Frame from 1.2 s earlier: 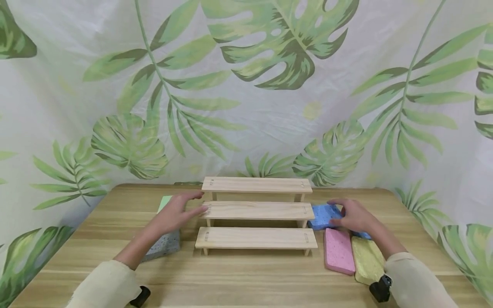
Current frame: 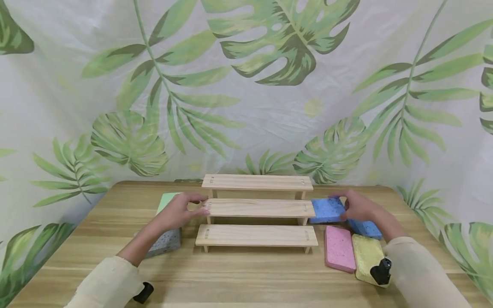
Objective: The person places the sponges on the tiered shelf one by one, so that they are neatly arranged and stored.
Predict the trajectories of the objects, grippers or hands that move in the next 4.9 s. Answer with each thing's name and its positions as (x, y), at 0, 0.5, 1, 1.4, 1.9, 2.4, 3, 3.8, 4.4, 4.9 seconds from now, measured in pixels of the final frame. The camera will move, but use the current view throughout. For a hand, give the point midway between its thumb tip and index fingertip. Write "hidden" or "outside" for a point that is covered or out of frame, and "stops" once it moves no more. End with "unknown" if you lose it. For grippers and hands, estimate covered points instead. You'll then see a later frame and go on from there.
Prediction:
blue sponge: (327, 210) (332, 195) (333, 180) (332, 175) (321, 171) (301, 174) (279, 178) (260, 176) (250, 176) (244, 175)
right hand: (323, 207) (329, 196) (330, 182) (330, 177) (319, 174) (302, 176) (282, 179) (262, 178) (251, 178) (245, 176)

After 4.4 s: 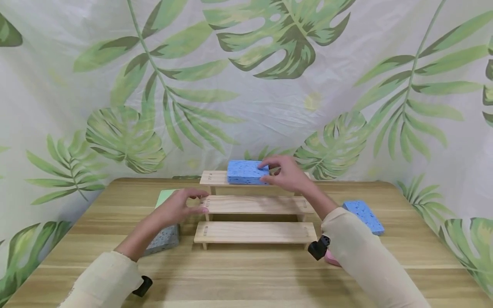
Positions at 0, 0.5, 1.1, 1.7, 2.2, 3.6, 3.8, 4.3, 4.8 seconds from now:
blue sponge: (248, 172) (242, 171) (233, 172) stops
right hand: (249, 174) (244, 173) (235, 173) (235, 174) (235, 174) (286, 172) (298, 174) (314, 185) (331, 198)

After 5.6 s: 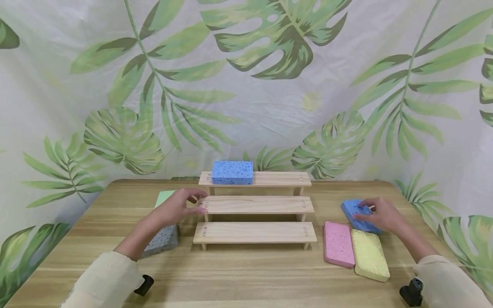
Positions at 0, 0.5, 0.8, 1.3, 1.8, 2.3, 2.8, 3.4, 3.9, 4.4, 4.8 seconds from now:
blue sponge: (360, 216) (356, 214) (353, 212) (347, 210) (346, 211) (347, 209) (345, 204) (341, 195) (336, 187) (333, 178) (324, 174)
right hand: (345, 212) (342, 213) (341, 213) (339, 213) (338, 215) (339, 213) (337, 208) (334, 199) (330, 191) (327, 183) (320, 179)

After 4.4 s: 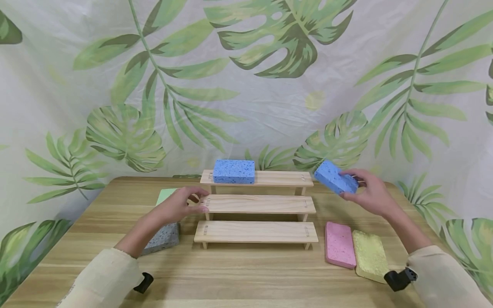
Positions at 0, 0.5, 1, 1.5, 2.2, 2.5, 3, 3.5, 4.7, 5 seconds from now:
blue sponge: (336, 178) (327, 174) (318, 173) (307, 173) (298, 172) (296, 171) (293, 170) (290, 170) (280, 173) (280, 173)
right hand: (329, 184) (322, 179) (314, 178) (302, 178) (294, 176) (291, 175) (289, 173) (286, 173) (276, 175) (276, 176)

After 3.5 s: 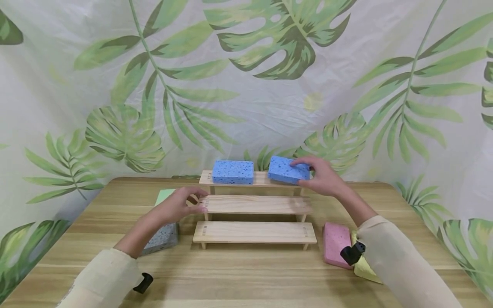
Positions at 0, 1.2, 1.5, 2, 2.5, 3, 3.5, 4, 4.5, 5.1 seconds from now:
blue sponge: (289, 170) (278, 174) stops
pink sponge: (337, 245) (337, 245) (337, 245) (337, 245) (337, 245) (337, 245) (337, 245) (338, 245) (335, 236) (331, 222)
right hand: (285, 173) (274, 176) (275, 176) (275, 176) (287, 174) (306, 183) (312, 206) (315, 226) (319, 220) (325, 211)

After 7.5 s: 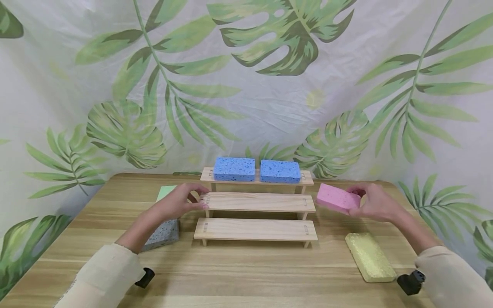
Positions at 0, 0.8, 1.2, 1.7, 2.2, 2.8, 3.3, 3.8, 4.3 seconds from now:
pink sponge: (338, 199) (334, 198) (330, 200) (315, 201) (298, 200) (283, 201) (272, 202) (264, 201) (252, 202)
right hand: (337, 203) (333, 202) (329, 204) (314, 203) (297, 203) (284, 202) (273, 203) (266, 202) (254, 203)

